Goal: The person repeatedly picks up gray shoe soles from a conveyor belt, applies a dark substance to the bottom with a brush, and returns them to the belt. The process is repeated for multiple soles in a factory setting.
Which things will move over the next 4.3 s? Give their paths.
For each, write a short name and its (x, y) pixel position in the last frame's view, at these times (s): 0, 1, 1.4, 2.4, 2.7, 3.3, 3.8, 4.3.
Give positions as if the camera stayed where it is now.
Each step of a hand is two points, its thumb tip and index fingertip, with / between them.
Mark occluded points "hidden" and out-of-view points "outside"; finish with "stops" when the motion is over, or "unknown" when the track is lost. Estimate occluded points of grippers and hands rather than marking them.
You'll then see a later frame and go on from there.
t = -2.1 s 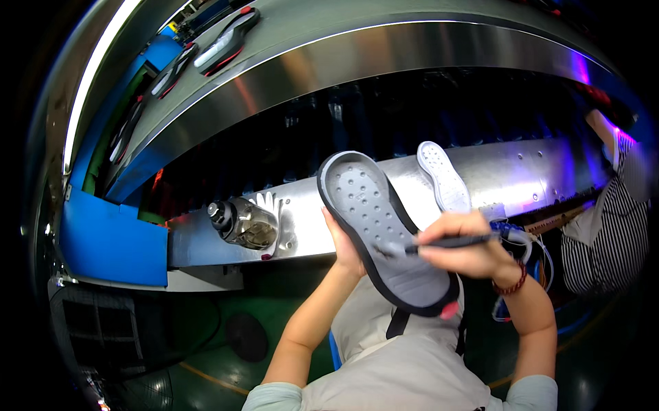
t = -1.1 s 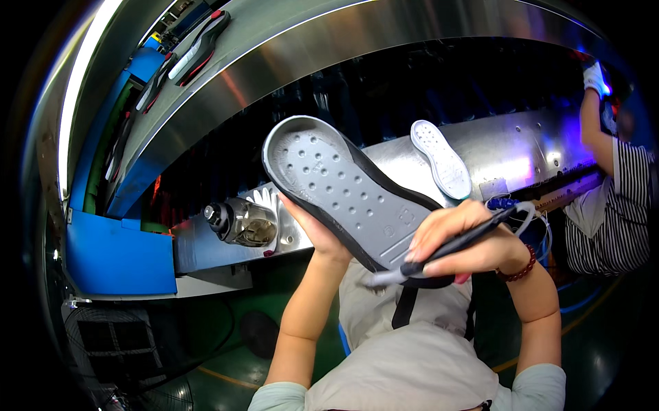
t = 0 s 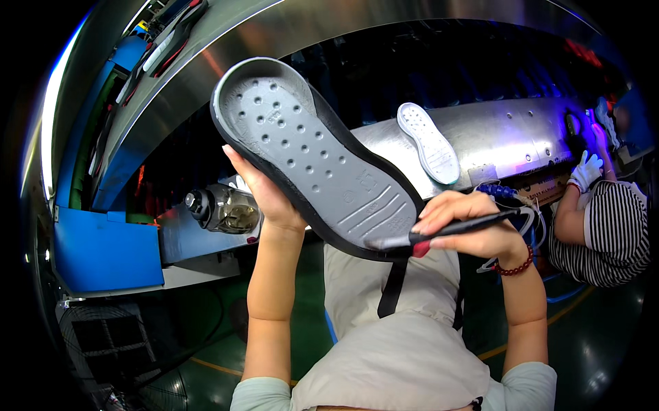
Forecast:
black-handled glue brush: (441, 231) (394, 258) (394, 247) (419, 247) (436, 245) (449, 219) (422, 186) (394, 182)
gray shoe sole with red tip: (317, 164) (330, 119) (332, 119) (395, 180) (396, 215) (374, 207) (362, 199) (378, 203)
left hand: (225, 152)/(274, 111) (262, 190)/(300, 149) (272, 176)/(309, 147) (339, 178)/(369, 160) (356, 196)/(379, 195) (311, 198)/(337, 184) (317, 173)/(361, 160) (324, 179)/(379, 167)
right hand: (434, 247)/(425, 233) (390, 258)/(384, 244) (398, 261)/(387, 243) (409, 264)/(397, 258) (429, 259)/(415, 254) (439, 236)/(429, 226) (409, 197)/(403, 182) (376, 180)/(376, 170)

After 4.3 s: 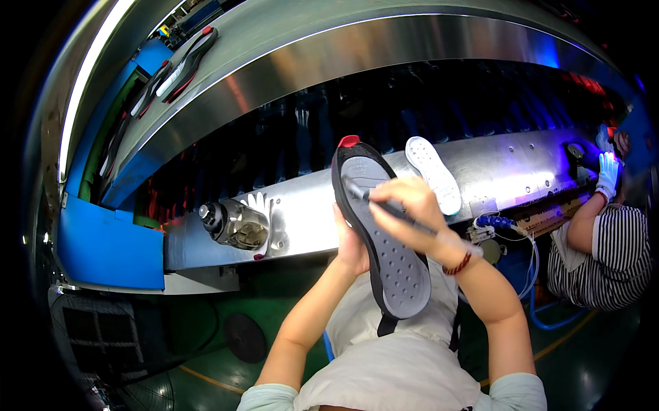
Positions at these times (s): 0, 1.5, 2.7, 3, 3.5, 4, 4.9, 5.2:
black-handled glue brush: (396, 212) (429, 266) (432, 271) (437, 264) (464, 260) (467, 248) (498, 227) (444, 241)
gray shoe sole with red tip: (381, 231) (319, 191) (397, 171) (406, 204) (397, 234) hidden hidden hidden
left hand: (331, 205)/(384, 197) (256, 195)/(321, 145) (339, 206)/(376, 201) (350, 217)/(385, 214) (351, 225)/(378, 237) unknown
right hand: (380, 209)/(380, 199) (415, 276)/(409, 265) (420, 290)/(412, 280) (433, 283)/(421, 274) (458, 280)/(443, 274) (463, 264)/(453, 256) (490, 244)/(481, 238) (440, 258)/(424, 238)

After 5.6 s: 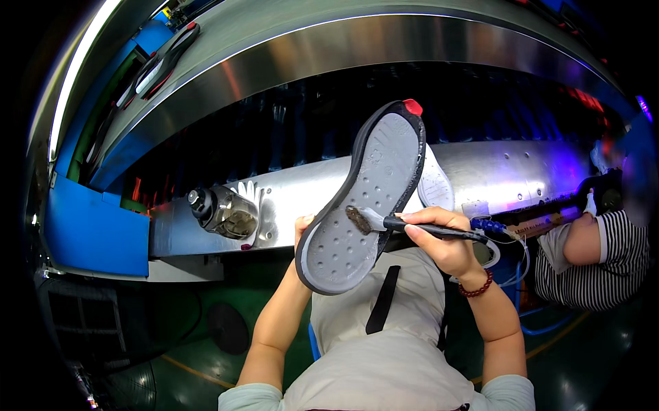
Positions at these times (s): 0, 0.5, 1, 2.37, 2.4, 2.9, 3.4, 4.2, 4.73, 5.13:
black-handled glue brush: (417, 227) (412, 232) (424, 189) (444, 206) (443, 205) (449, 205) (461, 211) (460, 213) (460, 219) (465, 217)
gray shoe sole with red tip: (366, 197) (362, 198) (380, 212) (352, 200) (350, 200) (341, 229) (338, 233) outside stops
left hand: (312, 213)/(352, 203) (315, 209)/(355, 200) (348, 228)/(373, 226) (322, 213)/(354, 205) (320, 211)/(355, 203) (302, 246)/(342, 239) (297, 259)/(332, 256) outside outside (443, 6)/(424, 4)
right hand: (410, 231)/(404, 220) (402, 230)/(401, 222) (415, 191)/(422, 178) (479, 190)/(448, 201) (482, 187)/(452, 197) (482, 198)/(458, 202) (490, 207)/(469, 207) (485, 213)/(466, 212) (455, 218)/(455, 211) (465, 218)/(467, 211)

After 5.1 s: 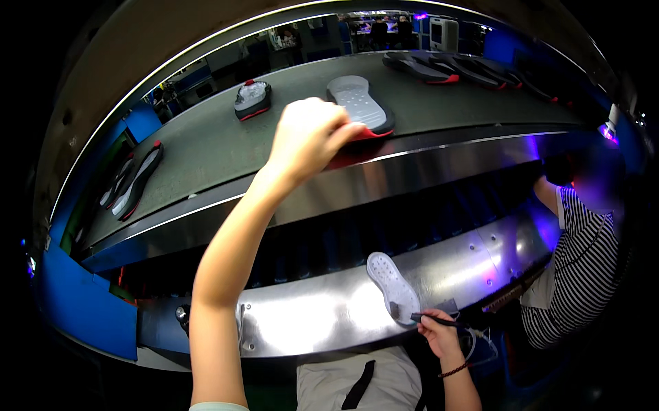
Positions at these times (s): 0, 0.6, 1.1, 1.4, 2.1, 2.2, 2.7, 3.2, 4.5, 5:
black-handled glue brush: (425, 317) (450, 305) (409, 323) (371, 321) (359, 331) (350, 338) (363, 371) (368, 380) (357, 388) (366, 393)
gray shoe sole with red tip: (359, 107) (315, 276) (312, 354) (338, 354) (334, 355) (339, 354) (310, 340) (285, 327) (305, 296) (320, 294)
left hand: (357, 128)/(341, 130) (258, 329)/(288, 311) (269, 334)/(320, 323) (290, 332)/(343, 318) (279, 331)/(324, 312) (281, 331)/(323, 312) (256, 329)/(300, 303) (228, 322)/(274, 284) (256, 343)/(284, 319) (260, 329)/(289, 312)
right hand: (425, 318)/(427, 312) (451, 306)/(450, 299) (411, 325)/(407, 315) (364, 325)/(359, 317) (350, 347)/(344, 336) (341, 347)/(336, 336) (353, 378)/(344, 368) (365, 388)/(355, 380) (356, 391)/(347, 382) (360, 404)/(349, 396)

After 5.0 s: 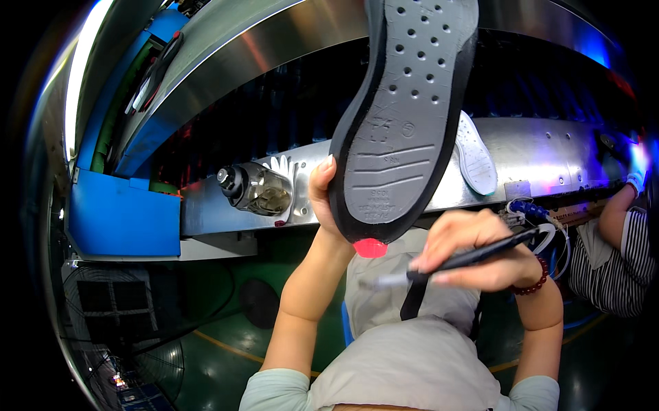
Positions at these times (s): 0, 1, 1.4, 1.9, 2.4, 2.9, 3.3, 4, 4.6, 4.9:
black-handled glue brush: (451, 263) (505, 235) (515, 250) (456, 152) (477, 155) (467, 237) (486, 223) (472, 250) (498, 253) (507, 241)
gray shoe sole with red tip: (405, 118) (428, 201) (382, 191) (427, 193) (423, 195) (391, 163) (363, 146) (426, 124) (450, 221) (439, 220)
left hand: (322, 161)/(364, 136) (367, 189)/(388, 197) (304, 163)/(354, 161) (375, 165)/(430, 165) (369, 166)/(431, 163) (326, 160)/(387, 137) (291, 146)/(358, 100) (352, 183)/(395, 159) (436, 202)/(443, 211) (415, 194)/(423, 209)
right hand: (440, 280)/(430, 265) (488, 244)/(475, 234) (502, 261)/(495, 243) (444, 161)/(442, 149) (458, 172)/(454, 155) (454, 246)/(446, 227) (469, 250)/(464, 233) (466, 265)/(459, 247) (486, 271)/(475, 263) (498, 255)/(486, 247)

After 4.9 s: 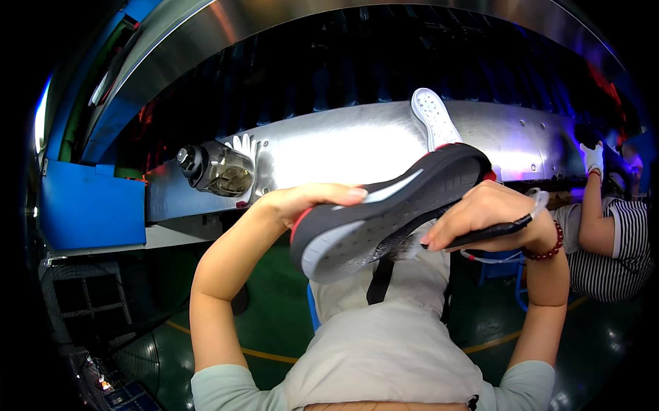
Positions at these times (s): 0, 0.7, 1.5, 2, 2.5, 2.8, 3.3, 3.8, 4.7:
black-handled glue brush: (463, 238) (492, 206) (431, 194) (470, 171) (471, 176) (468, 168) (463, 178) (474, 180) (507, 181)
gray shoe sole with red tip: (391, 211) (372, 197) (380, 171) outside outside outside stops
left hand: (364, 185)/(375, 198) (290, 199)/(321, 188) (329, 176)/(359, 176) outside outside unknown
right hand: (453, 251)/(440, 244) (473, 224)/(465, 212) (419, 189)/(419, 175) (479, 172)/(473, 163) (477, 176)/(473, 169) (470, 170)/(468, 163) (468, 176)/(462, 170) (476, 174)/(470, 172) (510, 186)/(509, 171)

